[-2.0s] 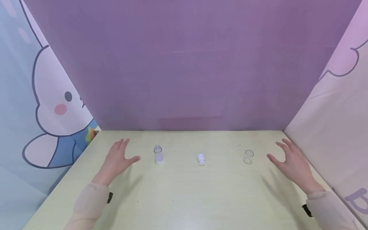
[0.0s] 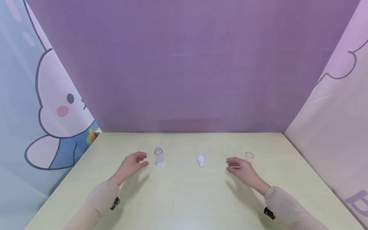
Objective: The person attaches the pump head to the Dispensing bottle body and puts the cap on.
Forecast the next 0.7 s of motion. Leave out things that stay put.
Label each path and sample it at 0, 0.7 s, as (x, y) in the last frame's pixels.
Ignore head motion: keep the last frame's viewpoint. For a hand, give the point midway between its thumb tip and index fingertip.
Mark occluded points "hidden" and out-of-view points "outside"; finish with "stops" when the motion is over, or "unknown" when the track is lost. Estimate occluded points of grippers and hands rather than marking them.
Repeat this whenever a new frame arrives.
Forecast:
right hand: (226, 164) (216, 164)

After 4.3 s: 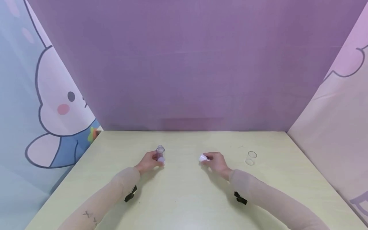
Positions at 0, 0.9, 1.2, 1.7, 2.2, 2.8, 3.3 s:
clear bottle body with white base: (161, 155) (166, 154) (167, 156) (170, 157) (173, 159) (176, 159) (176, 161)
white pump head: (204, 158) (213, 159) (214, 160) stops
left hand: (162, 160) (167, 159) (166, 160) (168, 163) (171, 163) stops
right hand: (201, 159) (211, 160) stops

